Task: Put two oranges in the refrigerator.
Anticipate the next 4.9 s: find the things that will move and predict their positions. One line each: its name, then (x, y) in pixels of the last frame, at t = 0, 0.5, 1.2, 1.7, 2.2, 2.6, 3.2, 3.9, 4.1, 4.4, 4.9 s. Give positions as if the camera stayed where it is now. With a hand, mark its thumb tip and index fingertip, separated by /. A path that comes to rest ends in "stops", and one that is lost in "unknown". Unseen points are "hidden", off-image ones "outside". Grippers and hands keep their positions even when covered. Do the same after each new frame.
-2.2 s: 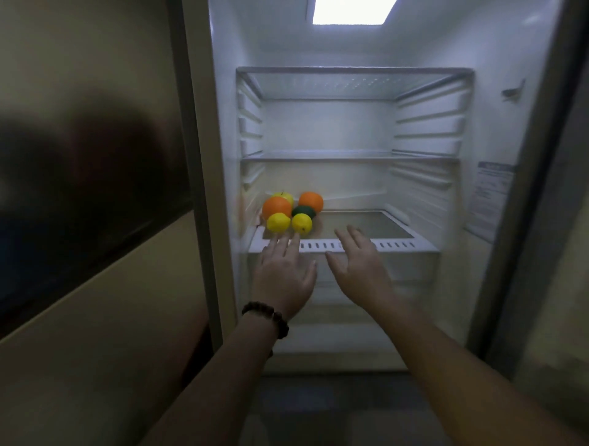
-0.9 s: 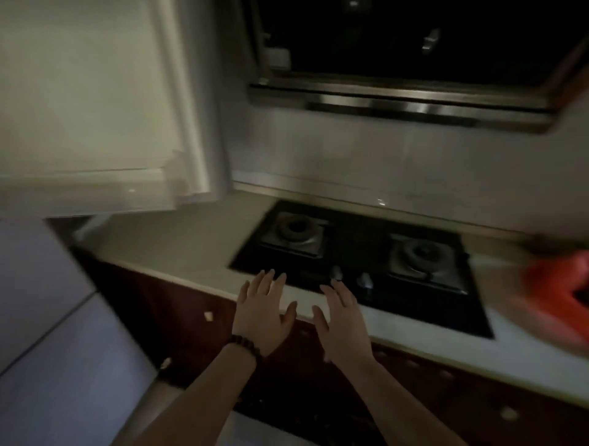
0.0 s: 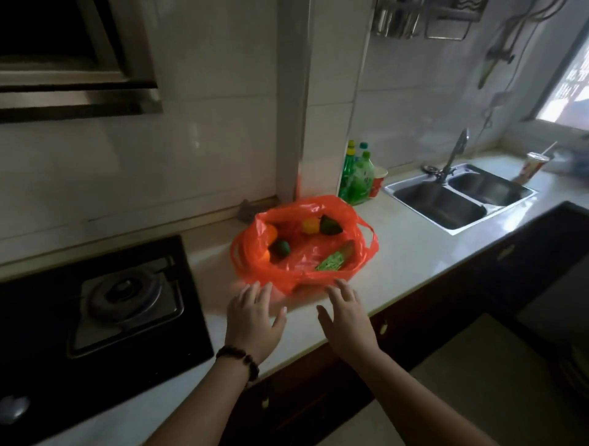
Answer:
orange: (264, 256) (264, 256) (264, 256) (273, 256) (271, 267) (265, 231) (130, 382) hidden hidden hidden hidden
orange: (270, 234) (270, 234) (270, 234) (270, 234) (272, 238) (275, 214) (171, 322) hidden hidden hidden hidden
red plastic bag: (304, 244) (304, 244) (307, 249) (315, 243) (317, 236) (317, 236) (317, 236) hidden hidden hidden hidden
left hand: (284, 307)/(268, 284) (278, 250)/(267, 239) (285, 246)/(251, 229) (282, 245)/(254, 238) (284, 264)/(258, 249) (284, 227)/(254, 215) (170, 356)/(85, 374) unknown
right hand: (316, 304)/(321, 281) (313, 229)/(311, 214) (269, 221)/(258, 220) (275, 214)/(268, 216) (279, 246)/(259, 231) (279, 225)/(266, 200) (180, 344)/(145, 298) unknown

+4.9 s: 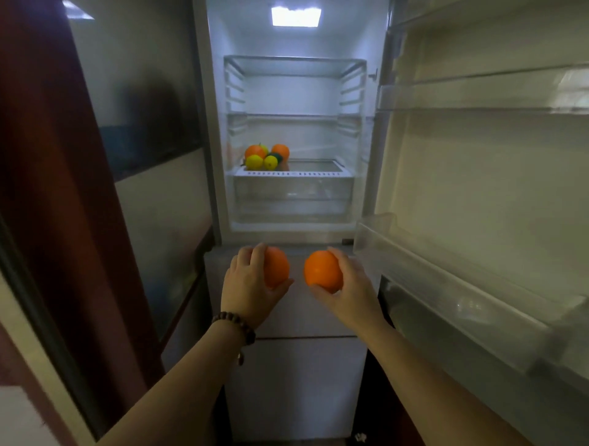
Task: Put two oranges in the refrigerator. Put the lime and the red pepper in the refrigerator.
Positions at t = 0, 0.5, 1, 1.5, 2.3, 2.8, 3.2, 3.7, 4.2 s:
orange: (274, 267) (265, 184) (285, 145) (296, 148) (298, 149) (291, 151) (291, 151) hidden hidden
orange: (323, 270) (293, 177) (309, 142) (310, 148) (313, 150) (311, 149) (311, 149) hidden hidden
left hand: (291, 280)/(263, 242) (277, 192)/(259, 169) (292, 154)/(280, 129) (297, 155)/(294, 137) (304, 150)/(297, 132) (308, 167)/(302, 155) (345, 204)/(348, 187) outside unknown
right hand: (310, 285)/(332, 244) (287, 186)/(303, 162) (303, 148)/(318, 132) (306, 156)/(313, 140) (312, 157)/(319, 139) (313, 164)/(319, 149) (352, 197)/(363, 186) outside unknown

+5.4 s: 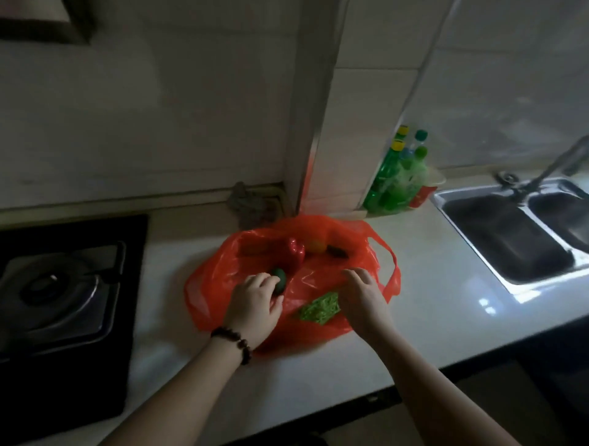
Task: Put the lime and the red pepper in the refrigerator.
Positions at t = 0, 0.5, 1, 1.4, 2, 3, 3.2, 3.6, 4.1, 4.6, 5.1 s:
dark green lime: (278, 280) (278, 280) (279, 275) (278, 277) (224, 272) hidden hidden hidden hidden hidden hidden
red bell pepper: (292, 251) (292, 251) (292, 251) (301, 250) (272, 234) hidden hidden hidden hidden hidden hidden
red plastic bag: (293, 280) (307, 280) (329, 272) (329, 272) (329, 272) hidden hidden hidden hidden hidden hidden
left hand: (280, 299)/(278, 282) (281, 351)/(262, 320) (290, 279)/(274, 263) (294, 278)/(267, 270) (244, 274)/(218, 259) unknown
right hand: (344, 294)/(340, 275) (346, 304)/(348, 269) (300, 254)/(278, 239) (307, 262)/(299, 226) (272, 254)/(276, 215) unknown

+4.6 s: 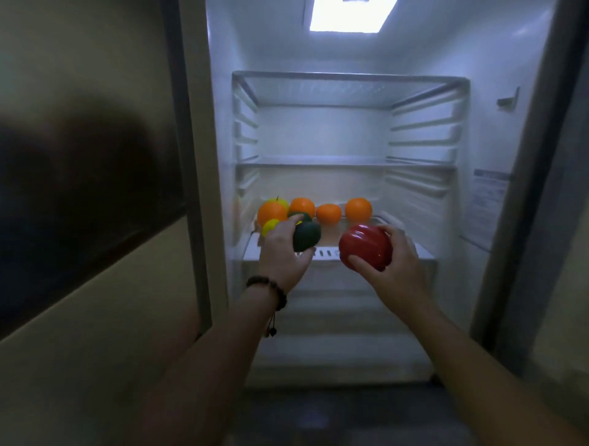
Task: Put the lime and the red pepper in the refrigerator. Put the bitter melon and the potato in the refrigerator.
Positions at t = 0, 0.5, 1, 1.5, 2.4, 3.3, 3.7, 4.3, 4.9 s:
dark green lime: (306, 235) (326, 216) (323, 220) (319, 224) (319, 224) (319, 224) (319, 224) (319, 224) hidden
red bell pepper: (365, 248) (374, 224) (387, 182) (366, 128) (371, 144) (378, 145) (378, 145) (378, 145) hidden
left hand: (313, 247)/(302, 219) (325, 221)/(320, 207) (351, 201)/(344, 186) (343, 158)/(328, 160) (345, 162)/(327, 165) (346, 199)/(328, 170) (405, 392)/(361, 323) outside unknown
right hand: (348, 259)/(376, 222) (359, 234)/(380, 204) (368, 192)/(401, 165) (360, 126)/(378, 122) (368, 147)/(383, 142) (397, 204)/(406, 182) (460, 409)/(453, 349) unknown

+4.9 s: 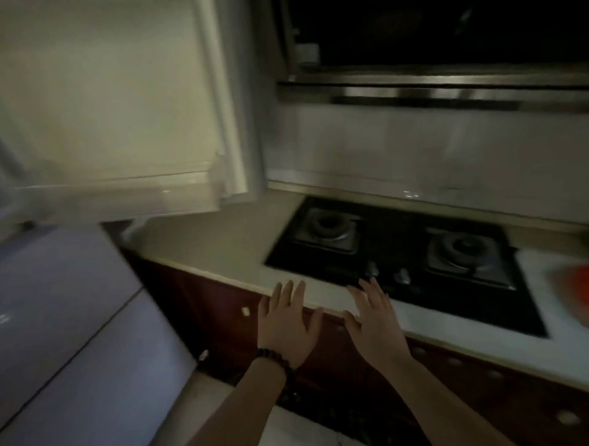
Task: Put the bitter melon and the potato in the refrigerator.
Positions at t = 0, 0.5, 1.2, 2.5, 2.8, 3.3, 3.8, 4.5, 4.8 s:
red plastic bag: (580, 292) (580, 292) (580, 292) outside outside outside stops
left hand: (321, 308)/(303, 278) (584, 351)/(552, 310) outside outside outside outside outside outside outside
right hand: (346, 305)/(349, 278) outside outside outside outside outside outside outside outside

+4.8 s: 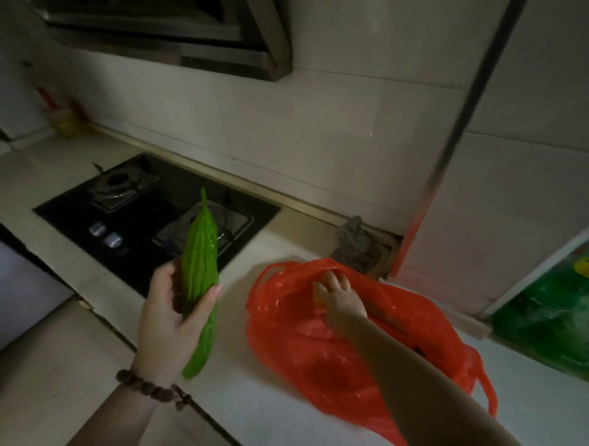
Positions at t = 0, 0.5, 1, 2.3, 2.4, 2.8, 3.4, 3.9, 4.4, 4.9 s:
green bitter melon: (199, 280) (18, 305) outside outside outside outside outside outside outside outside
yellow-brown potato: (321, 292) (241, 280) outside outside outside outside outside outside outside outside
left hand: (221, 292)/(202, 264) (68, 295)/(51, 278) outside outside outside outside outside outside outside outside
right hand: (326, 308)/(314, 278) (227, 297)/(235, 257) outside outside outside outside outside outside outside outside

